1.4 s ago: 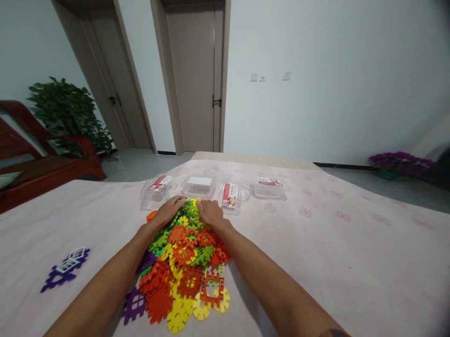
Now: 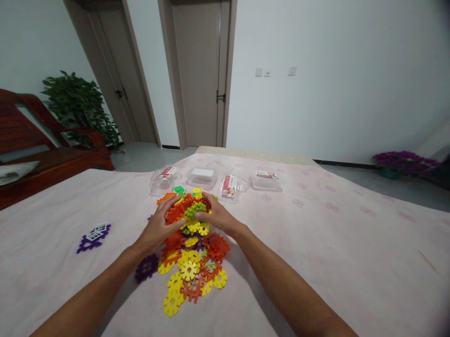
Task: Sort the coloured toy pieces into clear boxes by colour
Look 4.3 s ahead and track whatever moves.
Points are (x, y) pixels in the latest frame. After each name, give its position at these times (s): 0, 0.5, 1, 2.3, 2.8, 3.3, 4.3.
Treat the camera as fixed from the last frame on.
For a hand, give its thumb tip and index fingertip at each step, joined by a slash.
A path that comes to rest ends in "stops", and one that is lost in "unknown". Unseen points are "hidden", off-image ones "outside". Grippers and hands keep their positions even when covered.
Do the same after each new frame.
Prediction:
pile of coloured toy pieces: (190, 242) (190, 229) (194, 229) (187, 232) (189, 237) stops
left hand: (183, 221)/(179, 200) (184, 259)/(195, 237) (184, 211)/(183, 204) (161, 203)/(165, 199) (182, 202)/(187, 200) unknown
right hand: (196, 218)/(199, 195) (206, 281)/(200, 242) (223, 238)/(224, 223) (216, 211)/(219, 198) (201, 213)/(206, 200) (222, 220)/(221, 211) (209, 235)/(212, 214)

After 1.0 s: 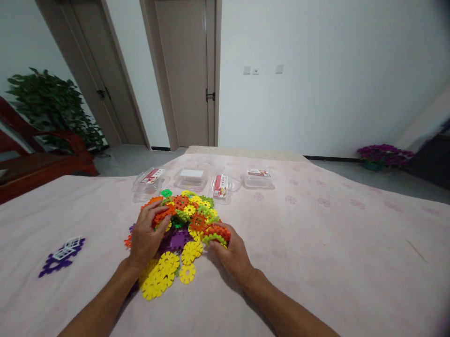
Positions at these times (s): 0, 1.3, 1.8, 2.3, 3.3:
pile of coloured toy pieces: (179, 236) (173, 239) (176, 245) stops
left hand: (168, 217)/(167, 210) (142, 210)/(149, 204) (167, 207)/(173, 203) unknown
right hand: (212, 244)/(213, 227) (204, 214)/(208, 200) (188, 217)/(194, 202) (211, 223)/(210, 214) (197, 242)/(201, 217)

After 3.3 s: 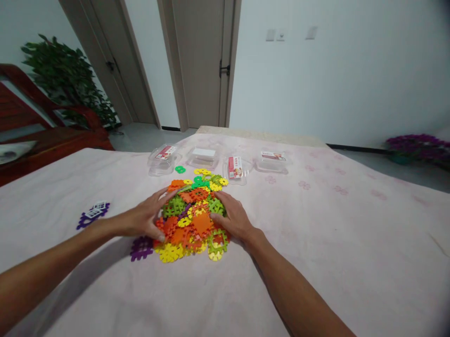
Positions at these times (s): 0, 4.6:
right hand: (211, 215)/(214, 194) (229, 193)/(226, 192)

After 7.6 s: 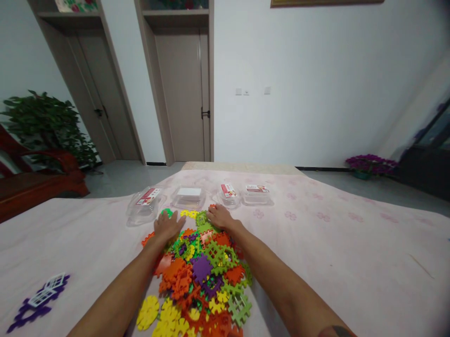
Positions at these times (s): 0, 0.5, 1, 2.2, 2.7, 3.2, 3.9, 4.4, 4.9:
pile of coloured toy pieces: (197, 273) (198, 288) (198, 289) (195, 271) (198, 268) (198, 266) (198, 268) (197, 267) (201, 274)
white lattice toy pieces: (48, 290) (48, 290) (48, 290) (48, 290) (38, 286) outside outside stops
dark purple toy pieces: (35, 307) (35, 307) (35, 307) (35, 307) (35, 307) (35, 307) (58, 275) (145, 274) hidden
left hand: (185, 217)/(180, 213) (164, 284)/(168, 240) (194, 286)/(186, 248) (151, 266)/(151, 244) (60, 278)/(54, 275) (4, 275)/outside (68, 267)/(65, 273) (157, 251)/(155, 234) (189, 234)/(193, 226)
right hand: (207, 215)/(207, 217) (229, 246)/(223, 224) (207, 272)/(206, 240) (228, 259)/(225, 242) (239, 257)/(234, 240) (240, 258)/(234, 242) (242, 260)/(233, 244) (238, 245)/(245, 225) (211, 236)/(213, 223)

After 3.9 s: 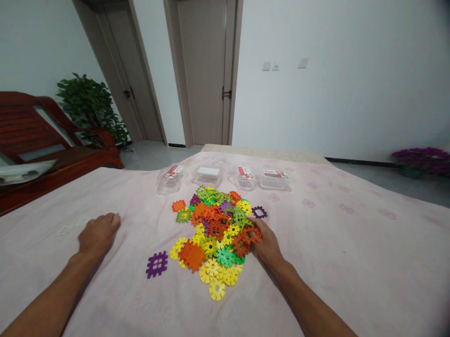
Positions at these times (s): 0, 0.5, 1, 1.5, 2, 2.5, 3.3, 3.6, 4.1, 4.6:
pile of coloured toy pieces: (215, 234) (214, 234) (217, 238) (216, 239) (220, 229) (217, 232) (216, 235) (217, 239) (219, 242) (226, 235)
dark purple toy pieces: (115, 221) (173, 231) hidden hidden hidden hidden hidden hidden hidden hidden
left hand: (120, 217)/(118, 221) (182, 216)/(179, 203) (209, 206)/(212, 200) (185, 296)/(196, 233) (205, 223)/(209, 206) (218, 196)/(217, 186) unknown
right hand: (254, 234)/(247, 220) (252, 222)/(260, 206) (228, 211)/(230, 201) (237, 285)/(234, 226) (232, 218)/(230, 207) (227, 197)/(225, 192) (222, 192)/(223, 194) (242, 196)/(234, 201) (247, 212)/(237, 208) (263, 225)/(258, 213)

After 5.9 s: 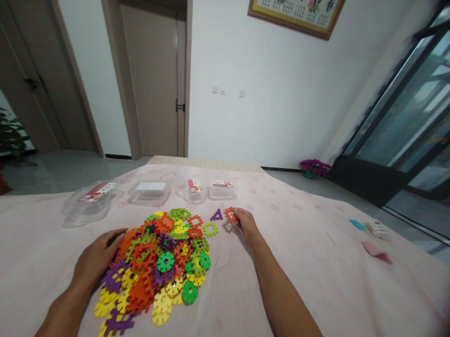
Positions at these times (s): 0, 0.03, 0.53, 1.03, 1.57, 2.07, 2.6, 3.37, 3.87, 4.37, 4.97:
orange gear toy piece: (195, 233) (195, 233) (195, 233) (195, 233) (195, 231) (231, 212) (232, 213) (239, 213) (239, 213) hidden hidden
orange gear toy piece: (183, 250) (183, 250) (183, 250) (183, 250) (183, 250) (183, 250) (183, 250) (182, 251) (186, 241) (240, 212) (238, 213)

